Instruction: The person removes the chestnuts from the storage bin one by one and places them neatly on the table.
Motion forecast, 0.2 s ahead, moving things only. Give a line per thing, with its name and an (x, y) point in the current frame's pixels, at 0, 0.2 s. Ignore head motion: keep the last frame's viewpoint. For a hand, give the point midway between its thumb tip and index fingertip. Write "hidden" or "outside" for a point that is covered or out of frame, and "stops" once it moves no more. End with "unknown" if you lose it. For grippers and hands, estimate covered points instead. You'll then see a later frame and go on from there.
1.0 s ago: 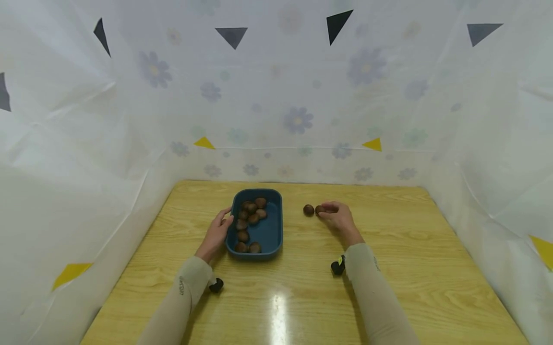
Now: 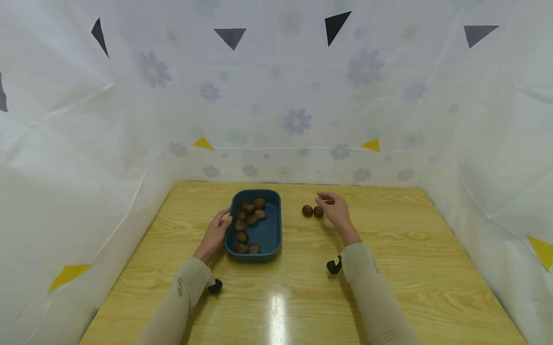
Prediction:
right hand: (319, 197) (307, 193)

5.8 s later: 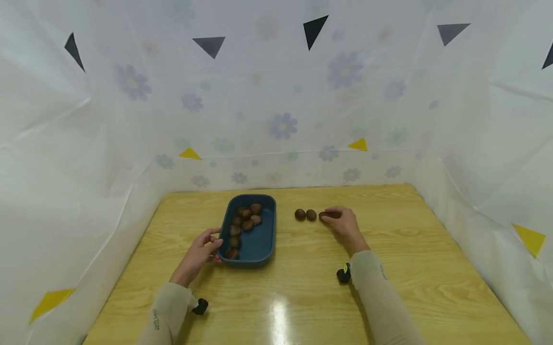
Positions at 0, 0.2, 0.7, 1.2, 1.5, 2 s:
right hand: (326, 214) (326, 214) (325, 214) (327, 212) (328, 206) (304, 201)

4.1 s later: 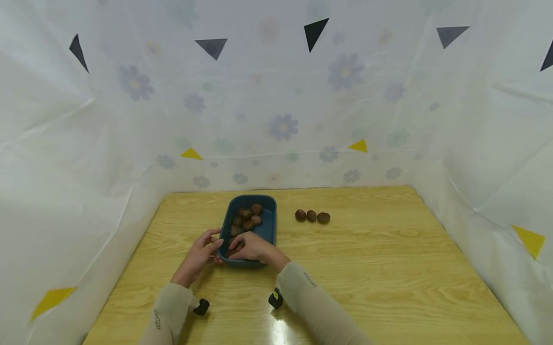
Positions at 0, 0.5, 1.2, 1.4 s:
brown chestnut: (235, 251) (236, 249) (247, 236) (261, 228)
right hand: (231, 255) (230, 254) (245, 237) (261, 229)

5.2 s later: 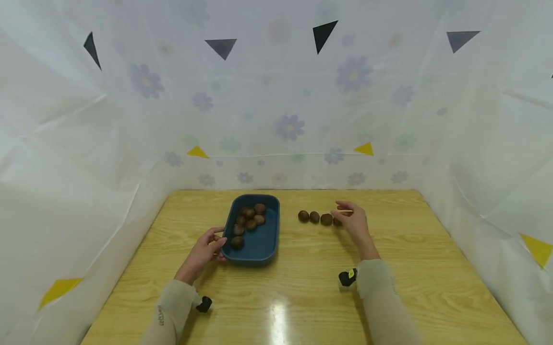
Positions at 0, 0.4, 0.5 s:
right hand: (337, 207) (311, 207) (303, 209)

